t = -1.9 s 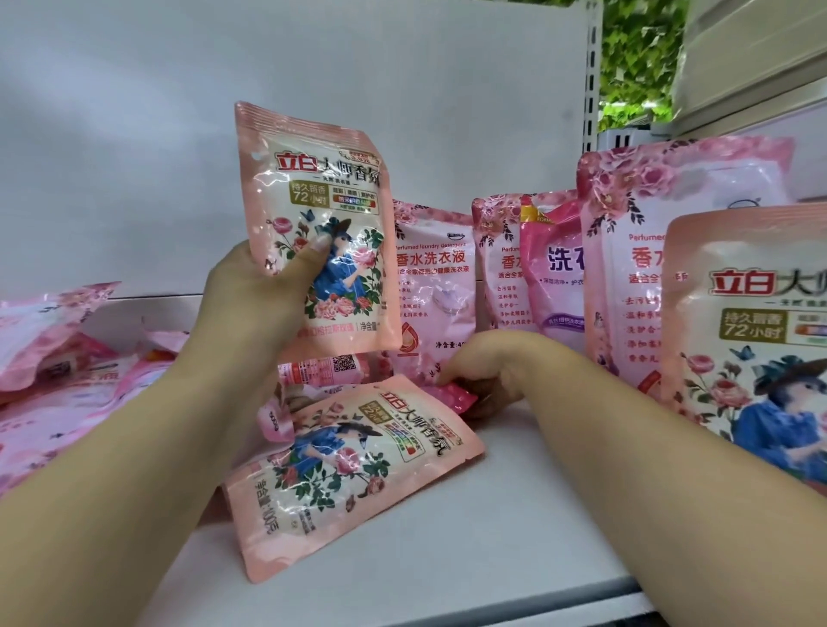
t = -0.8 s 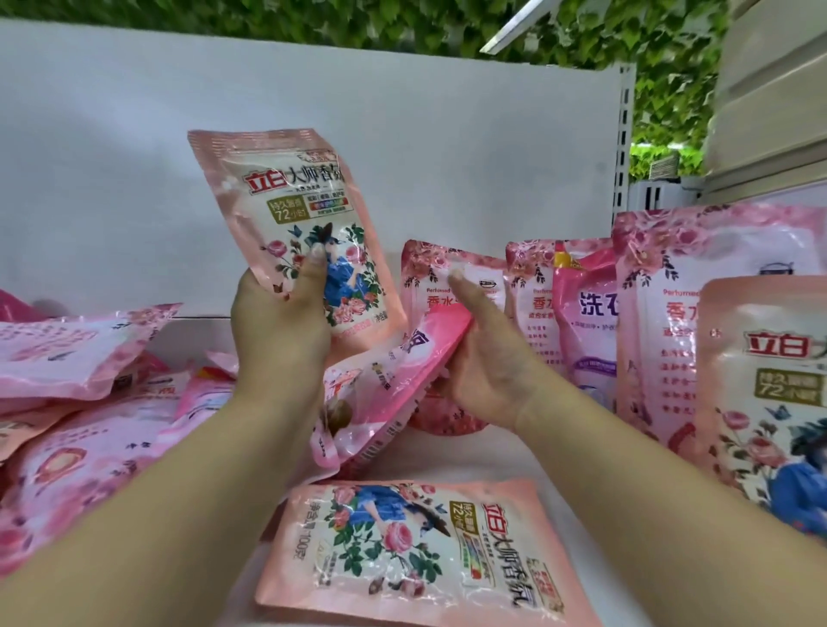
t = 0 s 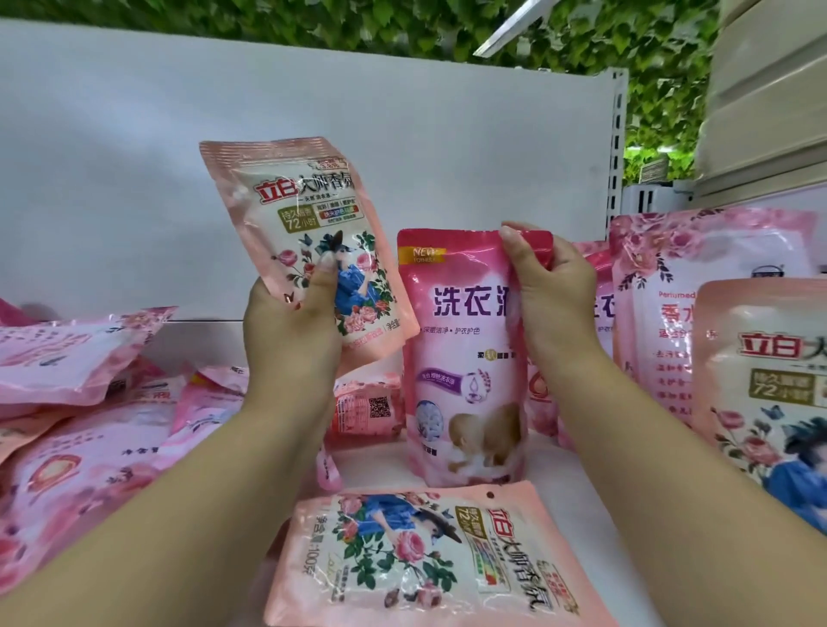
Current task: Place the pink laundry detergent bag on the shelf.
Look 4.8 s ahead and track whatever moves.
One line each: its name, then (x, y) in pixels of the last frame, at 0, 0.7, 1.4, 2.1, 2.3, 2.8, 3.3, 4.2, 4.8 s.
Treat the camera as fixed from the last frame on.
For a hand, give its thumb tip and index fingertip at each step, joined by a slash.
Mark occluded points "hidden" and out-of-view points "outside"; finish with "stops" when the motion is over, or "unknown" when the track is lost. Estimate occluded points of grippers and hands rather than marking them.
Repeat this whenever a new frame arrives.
small peach detergent pouch: (317, 252) (311, 246) (325, 251) (388, 273) (398, 277) (409, 283) (419, 284) (422, 286) (333, 245)
small peach detergent pouch: (430, 556) (430, 556) (430, 556) (417, 563) (478, 547) (498, 581) (511, 588) outside (524, 330)
magenta baby detergent pouch: (468, 356) (492, 347) (469, 352) (501, 385) stops
left hand: (325, 245)/(326, 250) (320, 237)/(319, 238) (335, 246)/(333, 251) (392, 263)/(392, 272) (401, 269)/(403, 278) (413, 278)/(413, 284) (418, 283)/(415, 289) (419, 283)/(419, 286) (337, 240)/(335, 242)
right hand: (498, 223)/(499, 223) (481, 306)/(506, 278) (457, 309)/(494, 303) (446, 523)/(417, 499) (487, 479)/(480, 473) (475, 510)/(470, 548) (539, 527)/(561, 483) outside/(613, 619) (521, 370)/(523, 345)

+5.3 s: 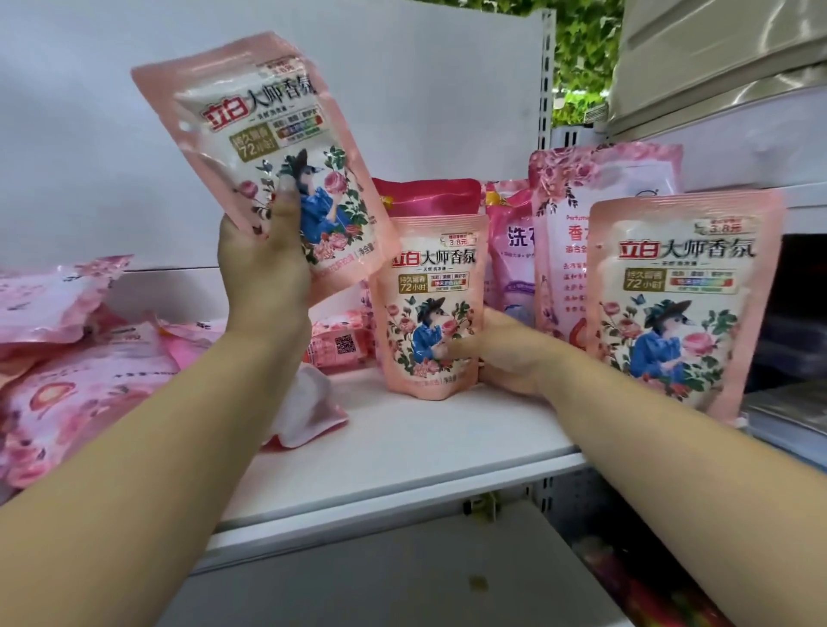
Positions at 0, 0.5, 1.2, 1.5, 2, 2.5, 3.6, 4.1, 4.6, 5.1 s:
small peach detergent pouch: (274, 165) (390, 223) (452, 311) (455, 310) (403, 288) stops
small peach detergent pouch: (430, 306) (381, 281) stops
magenta baby detergent pouch: (213, 356) (213, 356) (213, 356) (213, 356) (213, 356) (257, 394) (397, 609) (501, 274) (484, 292) (492, 292)
left hand: (282, 168)/(279, 172) (385, 219)/(397, 222) (451, 299)/(424, 270) (441, 293)/(405, 247) (225, 378)/(178, 352) (170, 383)/(177, 393) outside (500, 318)/(476, 309) (500, 375)/(423, 300) (513, 385)/(442, 318)
right hand: (426, 358)/(422, 319) (482, 257)/(460, 275) (458, 336)/(452, 307) (466, 345)/(473, 310) (321, 367)/(330, 334) (246, 379)/(270, 409) outside/(417, 603) (496, 271)/(509, 283) (505, 283)/(498, 337) (529, 289)/(477, 316)

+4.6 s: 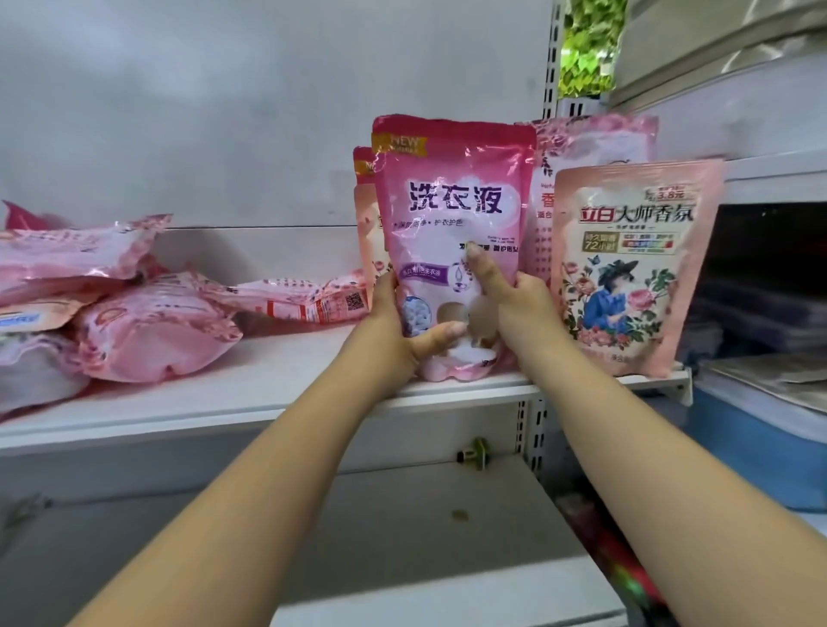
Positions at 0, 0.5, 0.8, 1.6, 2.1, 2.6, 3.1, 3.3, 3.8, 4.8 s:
pink floral detergent pouch: (304, 299) (304, 299) (304, 299) (287, 306) (262, 267) (260, 211) (245, 250) (260, 249) (279, 258) (297, 240)
left hand: (463, 319)/(407, 257) (466, 323)/(422, 272) (462, 321)/(427, 310) (221, 304)/(220, 330) (218, 300)/(223, 329) (236, 146)/(197, 154) (244, 169)/(206, 173) (230, 168)/(226, 167) (261, 197)/(263, 205) (230, 209)/(251, 226)
right hand: (470, 241)/(466, 288) (476, 241)/(455, 273) (483, 264)/(504, 250) (247, 274)/(285, 286) (262, 236)/(295, 268) (288, 148)/(268, 187) (285, 188)/(238, 209) (228, 172)/(244, 207) (333, 200)/(328, 220) (312, 220)/(327, 234)

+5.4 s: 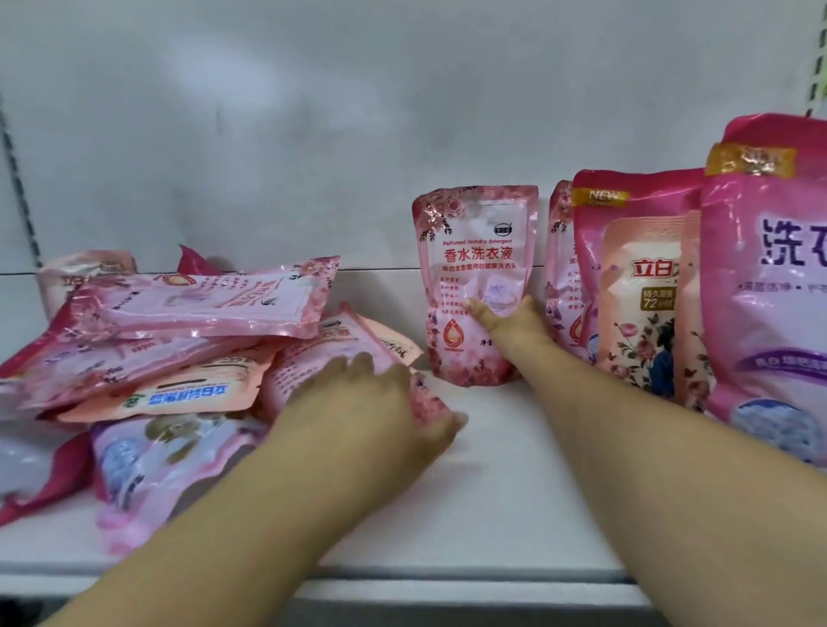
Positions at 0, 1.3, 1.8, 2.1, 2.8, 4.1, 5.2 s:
pink floral detergent pouch: (476, 284) hidden (416, 235) stops
pink floral detergent pouch: (355, 375) (463, 323) (509, 286) (479, 297) (433, 231) stops
small peach detergent pouch: (392, 344) (392, 344) (392, 344) (392, 344) (345, 379) (416, 344) (480, 329)
left hand: (459, 397)/(415, 365) (459, 337)/(459, 315) (487, 296)/(485, 282) (457, 292)/(463, 292) (416, 584)/(378, 531) (384, 429)/(336, 353) (429, 282)/(463, 290)
right hand: (460, 296)/(503, 298) (482, 365)/(498, 349) (499, 334)/(513, 310) (487, 332)/(507, 312) (378, 367)/(415, 390) (446, 352)/(436, 324) (490, 273)/(495, 287)

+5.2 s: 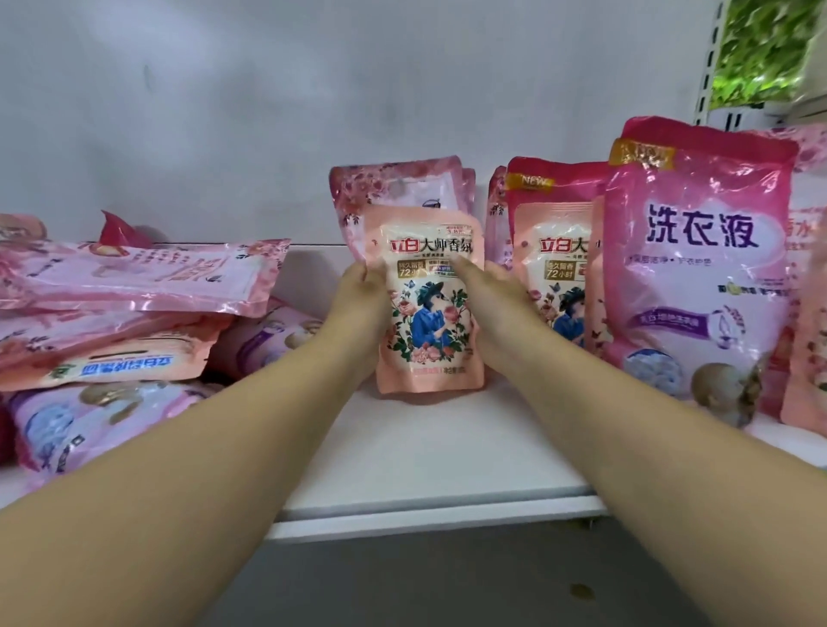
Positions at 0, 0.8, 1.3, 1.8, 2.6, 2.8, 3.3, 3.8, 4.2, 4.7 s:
small peach detergent pouch: (425, 300) (428, 281) stops
magenta baby detergent pouch: (97, 420) (97, 420) (124, 445) (210, 433) outside outside (466, 232) (461, 285) stops
left hand: (378, 255)/(410, 262) (327, 287)/(311, 235) (44, 387)/(76, 334) (96, 387)/(143, 343) outside/(297, 581) outside (386, 135)/(382, 179) (433, 234)/(426, 236) (418, 243)/(414, 252) (391, 247)/(405, 245)
right hand: (435, 248)/(439, 262) (428, 303)/(439, 288) (96, 391)/(157, 396) (275, 413)/(267, 393) outside outside (464, 170)/(457, 181) (460, 251)/(460, 269) (436, 350)/(458, 354) (438, 335)/(465, 296)

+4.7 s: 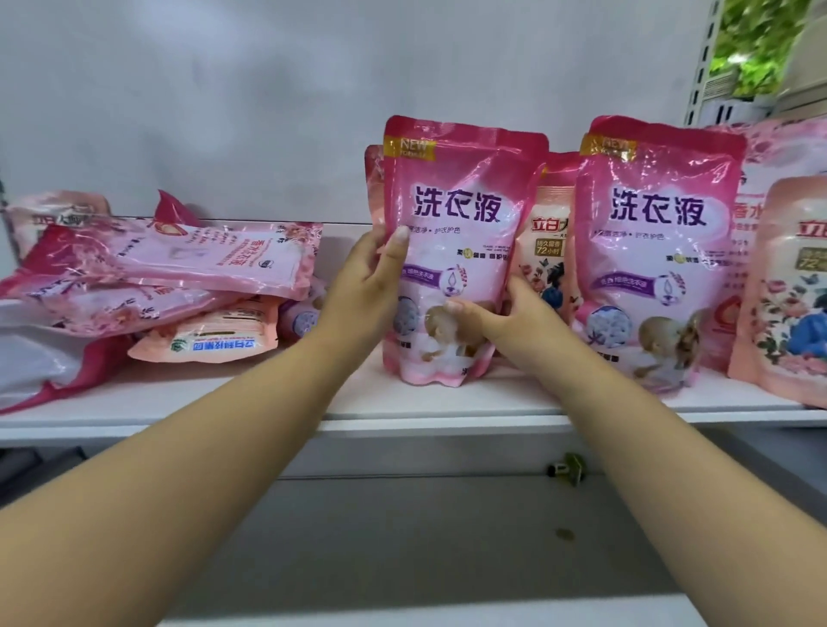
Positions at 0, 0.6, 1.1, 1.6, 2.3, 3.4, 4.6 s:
magenta baby detergent pouch: (455, 249) (425, 240) stops
magenta baby detergent pouch: (300, 319) (300, 319) (300, 319) (309, 314) (279, 328) (273, 508) (272, 92)
pink floral detergent pouch: (194, 256) (194, 256) (182, 252) (138, 261) (138, 269) (1, 329) (195, 306)
left hand: (401, 221)/(413, 221) (300, 301)/(318, 280) (228, 314)/(241, 258) (231, 302)/(204, 264) (237, 330)/(203, 263) (258, 428)/(362, 517) (233, 339)/(246, 318)
right hand: (438, 295)/(463, 266) (416, 305)/(481, 249) (288, 272)/(319, 264) (290, 312)/(318, 316) (279, 316)/(303, 325) (286, 509)/(287, 474) (285, 126)/(318, 128)

